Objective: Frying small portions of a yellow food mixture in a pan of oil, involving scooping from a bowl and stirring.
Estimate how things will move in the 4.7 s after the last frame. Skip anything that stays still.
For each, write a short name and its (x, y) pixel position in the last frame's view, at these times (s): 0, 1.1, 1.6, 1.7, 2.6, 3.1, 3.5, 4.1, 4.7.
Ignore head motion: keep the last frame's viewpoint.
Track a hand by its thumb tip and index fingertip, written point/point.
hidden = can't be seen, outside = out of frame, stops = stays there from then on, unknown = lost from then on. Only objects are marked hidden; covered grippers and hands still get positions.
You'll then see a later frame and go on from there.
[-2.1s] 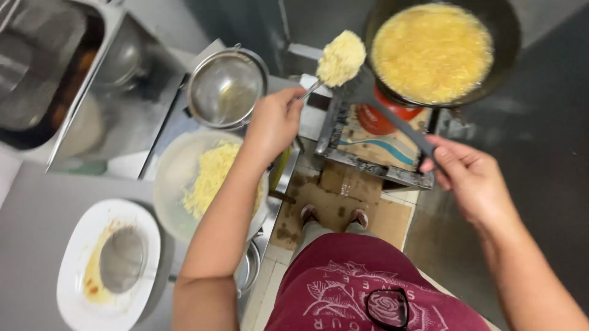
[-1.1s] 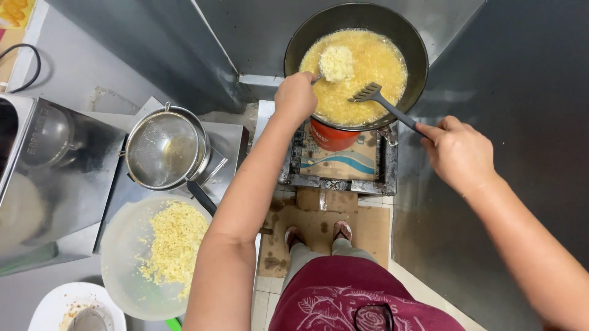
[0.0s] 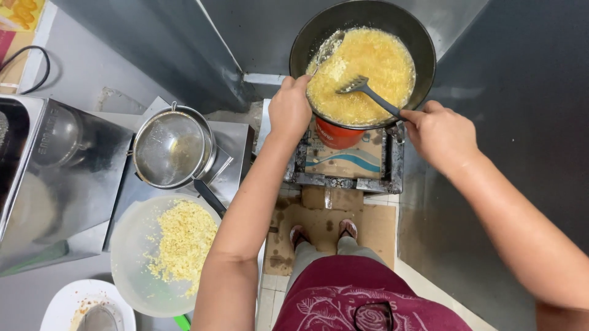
metal serving spoon: (326, 52) (172, 155) (135, 230) (133, 233) (150, 211) (142, 215) (141, 226) (143, 233) (147, 224)
black slotted spatula: (375, 97) (386, 107) (371, 77) (372, 72) (403, 112) (398, 122) (379, 92) (371, 71) (380, 104)
left hand: (302, 95)/(308, 79) (171, 211)/(166, 193) (142, 281)/(137, 266) (141, 285)/(136, 270) (152, 264)/(147, 249) (147, 267)/(141, 253) (148, 276)/(142, 264) (152, 282)/(145, 269) (154, 273)/(147, 260)
right hand: (409, 127)/(406, 118) (418, 132)/(413, 121) (399, 99)/(395, 89) (401, 97)/(396, 87) (438, 139)/(433, 131) (434, 150)/(429, 139) (409, 117)/(405, 107) (393, 94)/(390, 84) (412, 126)/(408, 118)

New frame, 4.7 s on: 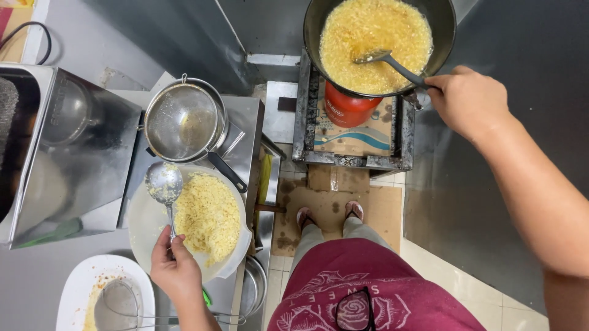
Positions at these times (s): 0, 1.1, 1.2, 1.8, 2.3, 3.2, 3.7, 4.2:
metal serving spoon: (166, 193) (170, 177) (168, 181) (161, 202) (161, 204) (171, 185) (167, 187) (164, 200)
black slotted spatula: (399, 68) (421, 79) (413, 70) (393, 38) (389, 44) (424, 81) (426, 86) (401, 54)
left hand: (174, 240)/(167, 229) (176, 226)/(170, 213) (176, 229)/(169, 218) (172, 249)/(164, 238) (172, 251)/(164, 239) (177, 233)/(172, 220) (173, 234)/(168, 222) (173, 246)/(166, 235)
right hand: (433, 90)/(428, 83) (460, 101)/(454, 92) (451, 93)/(445, 83) (421, 58)/(416, 48) (416, 64)/(413, 58) (467, 100)/(462, 93) (472, 106)/(467, 98) (436, 74)/(431, 65)

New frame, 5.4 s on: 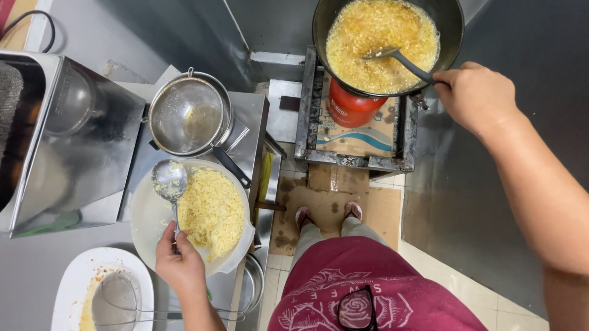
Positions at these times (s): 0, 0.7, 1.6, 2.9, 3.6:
metal serving spoon: (171, 190) (172, 177) (166, 195) (162, 192) (161, 199)
black slotted spatula: (409, 64) (447, 83) (395, 43) (442, 82) (405, 57)
left hand: (178, 236)/(171, 224) (177, 225)/(173, 213) (175, 242)/(170, 231) (170, 238)/(165, 227) (171, 246)/(169, 238)
right hand: (440, 84)/(435, 78) (501, 98)/(494, 93) (425, 65)/(420, 57) (495, 98)/(488, 89) (444, 78)/(439, 68)

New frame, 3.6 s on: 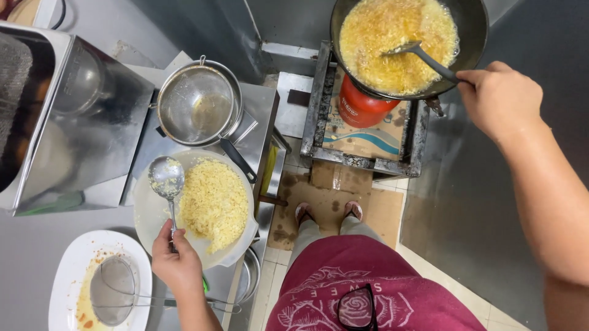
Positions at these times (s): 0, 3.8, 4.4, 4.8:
metal serving spoon: (168, 187) (201, 201) (198, 198) (196, 201)
black slotted spatula: (427, 59) (417, 39) (436, 82) (447, 91)
left hand: (175, 235)/(174, 226) (196, 227)/(198, 215) (190, 239)/(192, 231) (192, 240)/(191, 231)
right hand: (466, 84)/(461, 73) (451, 69)/(443, 62) (483, 107)/(480, 95) (495, 118)/(492, 105)

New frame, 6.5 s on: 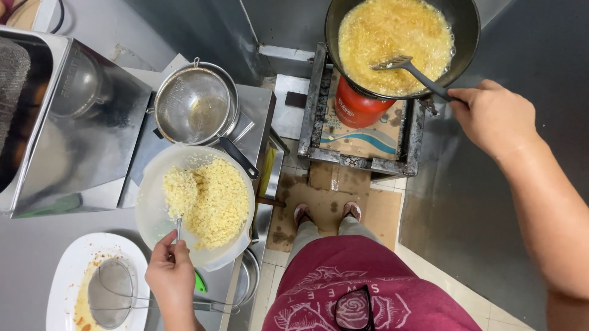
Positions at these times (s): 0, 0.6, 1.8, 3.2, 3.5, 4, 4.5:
metal serving spoon: (179, 201) (180, 206) (173, 208) (175, 200) (176, 199) (183, 200) (168, 207)
black slotted spatula: (420, 76) (455, 86) (413, 39) (453, 59) (448, 60) (403, 80) (261, 182)
left hand: (178, 244)/(176, 233) (176, 247)/(175, 236) (173, 252)/(170, 240) (171, 240)/(170, 229) (172, 240)/(170, 229) (179, 241)/(178, 228) (165, 250)/(168, 237)
right hand: (455, 103)/(451, 94) (510, 109)/(508, 98) (441, 63)/(439, 54) (484, 106)/(486, 92) (480, 109)/(482, 96) (452, 115)/(443, 109) (313, 186)/(300, 179)

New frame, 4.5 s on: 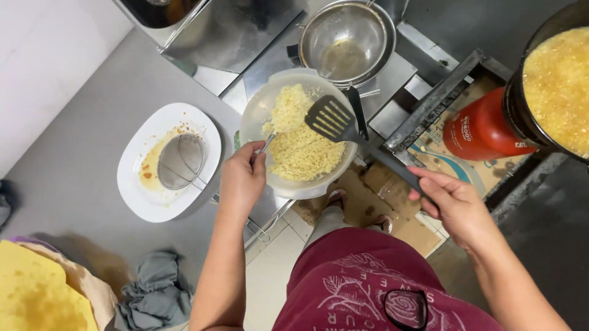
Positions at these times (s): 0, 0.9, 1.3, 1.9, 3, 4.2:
metal serving spoon: (283, 120) outside outside outside outside outside
black slotted spatula: (370, 149) outside outside outside outside outside
left hand: (260, 156)/(265, 146) (555, 78)/(562, 74) (556, 72)/(564, 67) (557, 64)/(557, 64) (544, 61)/(554, 60) (534, 58)/(543, 55)
right hand: (422, 183)/(408, 170) outside outside outside outside outside

